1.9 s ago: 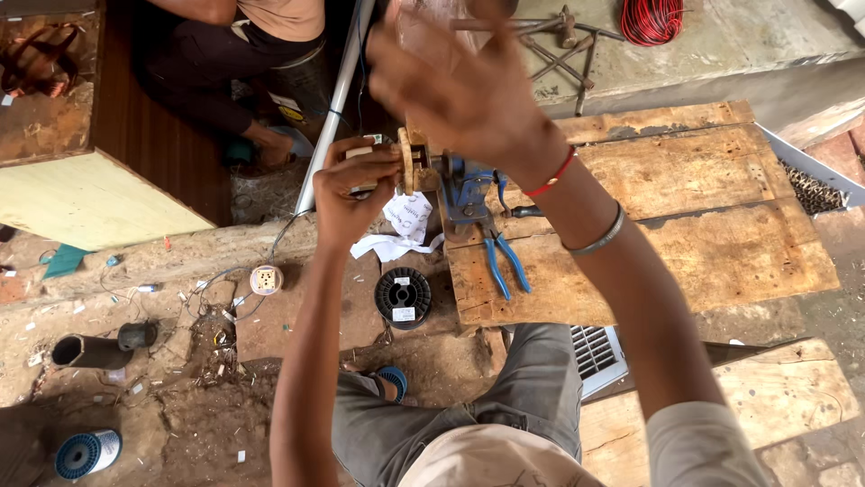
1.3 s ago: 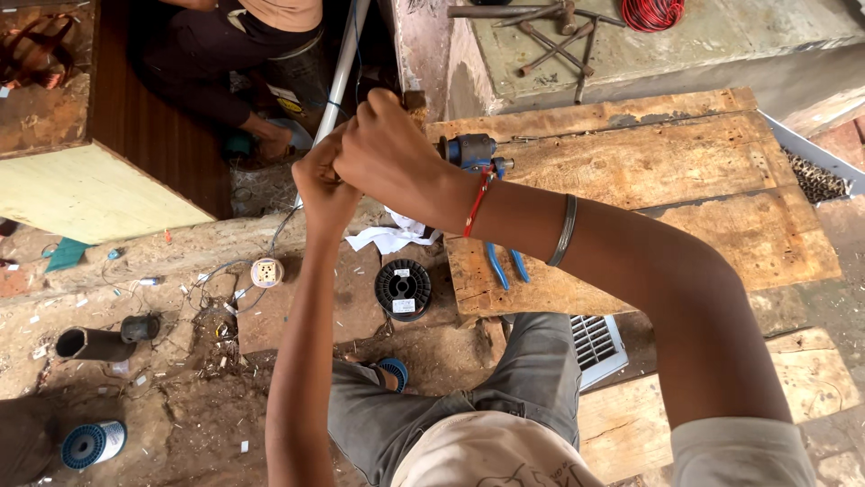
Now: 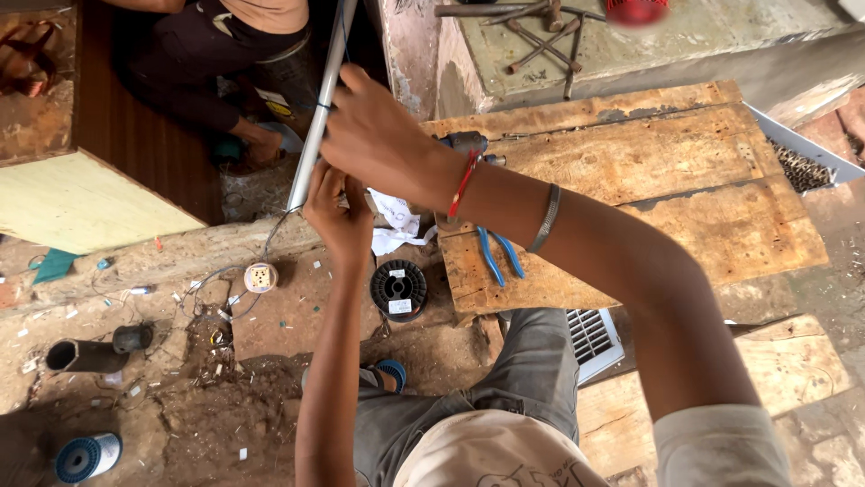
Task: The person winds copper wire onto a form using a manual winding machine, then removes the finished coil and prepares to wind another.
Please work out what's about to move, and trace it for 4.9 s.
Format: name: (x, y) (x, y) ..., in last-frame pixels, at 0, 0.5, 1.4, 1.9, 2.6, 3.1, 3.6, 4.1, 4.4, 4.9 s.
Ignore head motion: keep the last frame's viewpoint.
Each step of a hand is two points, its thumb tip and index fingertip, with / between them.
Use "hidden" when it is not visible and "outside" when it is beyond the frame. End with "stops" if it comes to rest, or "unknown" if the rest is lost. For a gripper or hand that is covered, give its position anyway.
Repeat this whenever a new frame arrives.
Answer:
copper wire coil: hidden hidden (376, 177) (376, 172) (374, 147) (368, 165) (366, 169) (347, 179) (362, 254) (426, 350)
wooden winding form: hidden hidden (399, 178) (400, 168) (401, 135) stops
left hand: (346, 180)/(354, 167) (352, 179)/(350, 164) (361, 260)/(368, 249) (374, 196)/(381, 199) (387, 101)/(382, 118) (376, 80)/(368, 105) (364, 77)/(356, 105) (316, 81)/(317, 117) (304, 198)/(320, 234) (386, 305)/(392, 339)
right hand: (348, 153)/(370, 165) (359, 176)/(366, 177) (438, 271)/(430, 269) (444, 194)/(442, 190) (388, 220)/(380, 227) (384, 210)/(366, 210) (379, 215)/(361, 214) (371, 220)/(359, 220) (472, 278)/(466, 270) (495, 287)/(488, 287)

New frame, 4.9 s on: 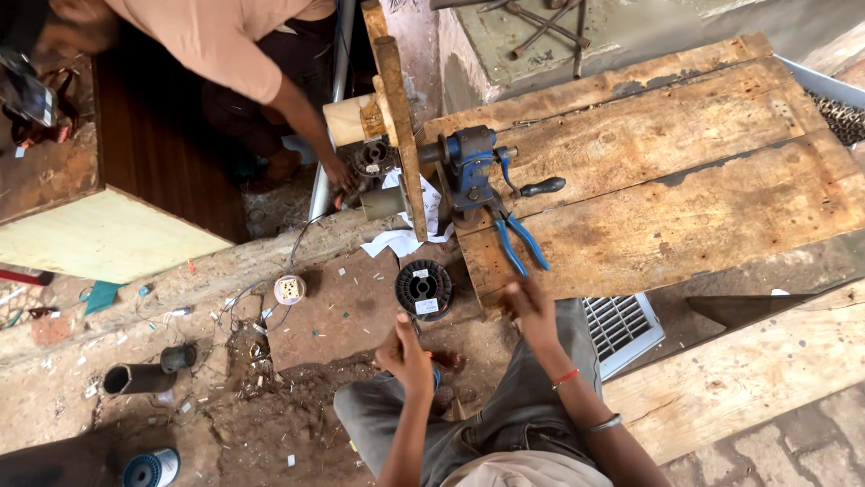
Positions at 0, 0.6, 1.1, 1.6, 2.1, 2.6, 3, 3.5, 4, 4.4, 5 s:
copper wire coil: (443, 358) (468, 347) (467, 319) (470, 312) (473, 314) (471, 324) (472, 323) (475, 314) (693, 148) (636, 177) (636, 177)
wooden winding form: (395, 138) (395, 138) (395, 138) (395, 138) (395, 138) (395, 138) (395, 138) (395, 138) (395, 138) (396, 146) (382, 166)
left hand: (400, 316)/(410, 348) (439, 311)/(455, 335) (459, 309)/(459, 302) (459, 293)/(457, 286) (447, 306)/(465, 282) (452, 301)/(460, 297) (450, 312)/(459, 312) (396, 310)/(388, 298) (413, 271)/(407, 257) (395, 185)/(384, 173) (418, 316)/(437, 333)
right hand: (509, 286)/(503, 286) (472, 328)/(476, 335) (476, 319)/(475, 300) (472, 275)/(478, 277) (479, 275)/(480, 277) (480, 291)/(480, 290) (482, 317)/(486, 313) (542, 345)/(542, 346) (672, 219)/(669, 197) (510, 184)/(511, 182) (502, 180)/(510, 188)

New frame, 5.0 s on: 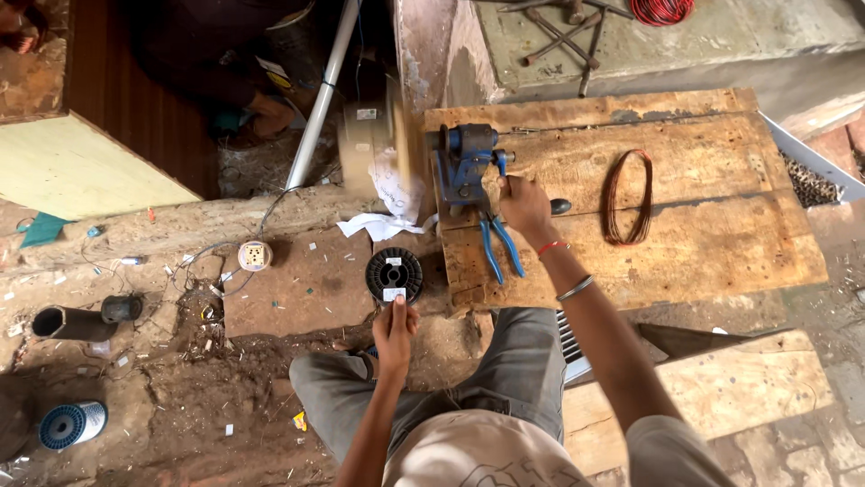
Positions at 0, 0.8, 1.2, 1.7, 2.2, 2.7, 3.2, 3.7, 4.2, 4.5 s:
copper wire coil: hidden hidden (380, 133) (375, 124) (376, 150) (382, 157) (381, 142) stops
wooden winding form: (391, 142) (403, 136) (407, 128) (402, 141) (402, 146) (407, 148) (394, 146) (414, 117) (404, 130) (401, 140)
blue winder crank with black handle: (541, 207) (534, 96) (521, 118) (526, 206) (565, 140) (517, 122) (536, 216) (565, 107) (518, 147) (532, 208)
right hand: (501, 180)/(507, 189) (535, 71)/(531, 77) (508, 144)/(508, 117) (514, 219)/(512, 204) (558, 146)/(552, 133) (510, 136)/(509, 128) (536, 223)/(524, 213) (550, 126)/(547, 110) (509, 160)/(497, 150) (526, 220)/(516, 209)

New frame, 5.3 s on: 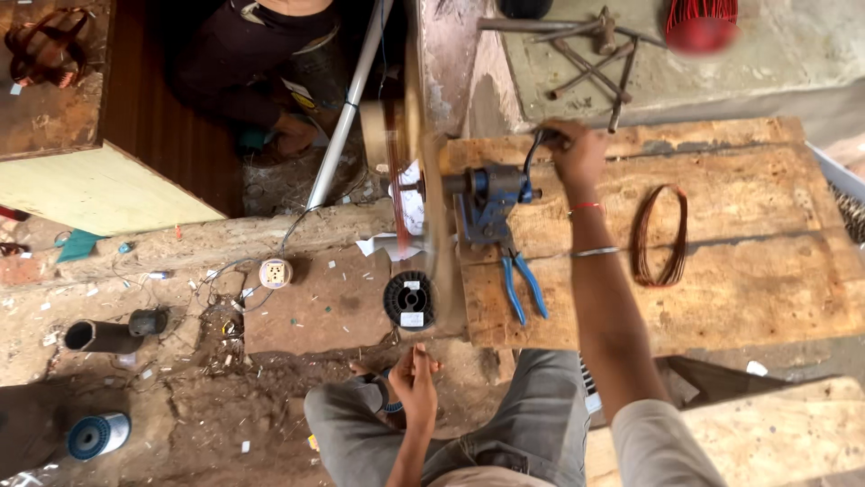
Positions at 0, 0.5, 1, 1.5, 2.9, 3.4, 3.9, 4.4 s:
copper wire coil: (396, 183) (398, 183) (398, 160) (388, 183) (396, 160) (403, 178) (398, 182) (396, 174)
wooden winding form: (426, 184) (428, 188) (422, 165) (417, 182) (424, 165) (422, 178) stops
blue winder crank with black handle: (558, 137) (553, 247) (600, 175) (541, 176) (544, 200) (597, 248) (559, 139) (556, 248)
right hand: (550, 145)/(548, 127) (545, 250)/(539, 241) (589, 181)/(590, 161) (524, 177)/(526, 169) (537, 198)/(529, 189) (578, 241)/(579, 230) (549, 145)/(548, 132) (553, 255)/(542, 241)

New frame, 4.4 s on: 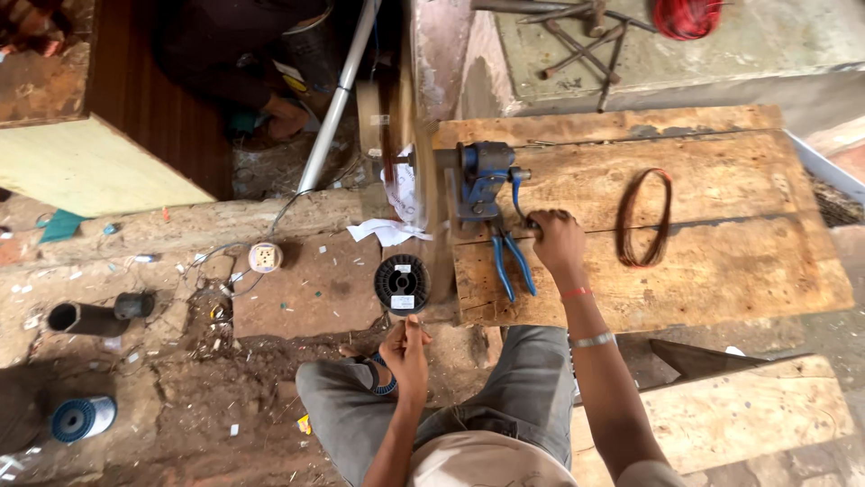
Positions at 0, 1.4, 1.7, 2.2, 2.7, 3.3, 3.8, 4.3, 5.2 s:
blue winder crank with black handle: (543, 222) (557, 232) (583, 161) (531, 151) (557, 232) (544, 113) (540, 218) (579, 143) (549, 235)
right hand: (541, 228)/(530, 215) (551, 231)/(544, 224) (573, 155)/(569, 147) (526, 152)/(524, 142) (558, 232)/(550, 221) (536, 125)/(537, 107) (535, 221)/(529, 214) (566, 154)/(570, 133) (541, 233)/(539, 228)

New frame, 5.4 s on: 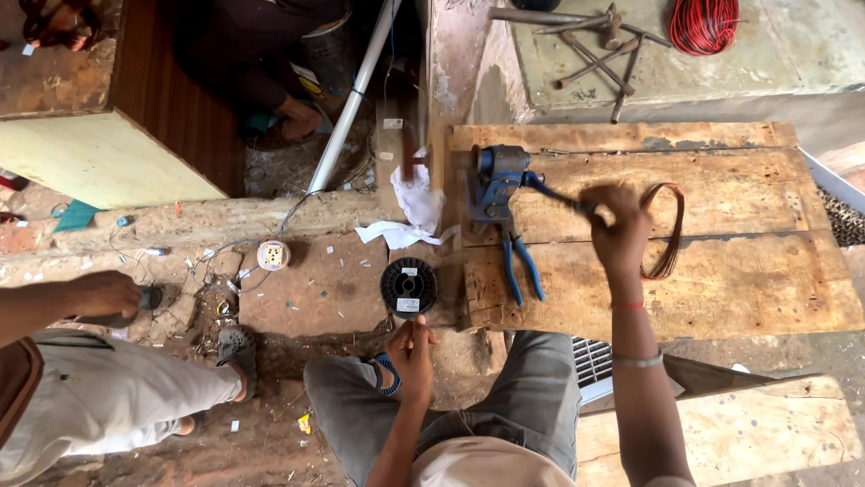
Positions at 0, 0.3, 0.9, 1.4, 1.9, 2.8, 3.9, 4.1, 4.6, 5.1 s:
copper wire coil: (408, 142) (413, 144) (413, 150) (413, 150) (413, 146) (418, 157) hidden hidden hidden hidden
wooden winding form: (427, 152) (441, 153) (441, 161) (440, 159) (439, 156) (450, 146) (434, 160) stops
blue winder crank with black handle: (595, 210) (583, 109) (554, 224) (599, 144) (547, 163) (554, 244) (554, 244) (554, 244) (554, 244) hidden
left hand: (420, 318)/(428, 341) (421, 315)/(427, 338) (420, 315)/(428, 338) (412, 316)/(431, 339) (421, 284)/(428, 318) (421, 172)/(422, 129) (392, 151)/(401, 136) (396, 156)/(398, 133) (388, 158)/(399, 146) (392, 157)/(399, 130)
right hand: (579, 204)/(579, 196) (577, 125)/(576, 107) (549, 226)/(544, 222) (595, 157)/(591, 138) (541, 172)/(535, 158) (492, 162)/(486, 143) (400, 142)/(422, 138) (411, 142)/(424, 146) (414, 137)/(419, 132) (416, 134)/(427, 143)

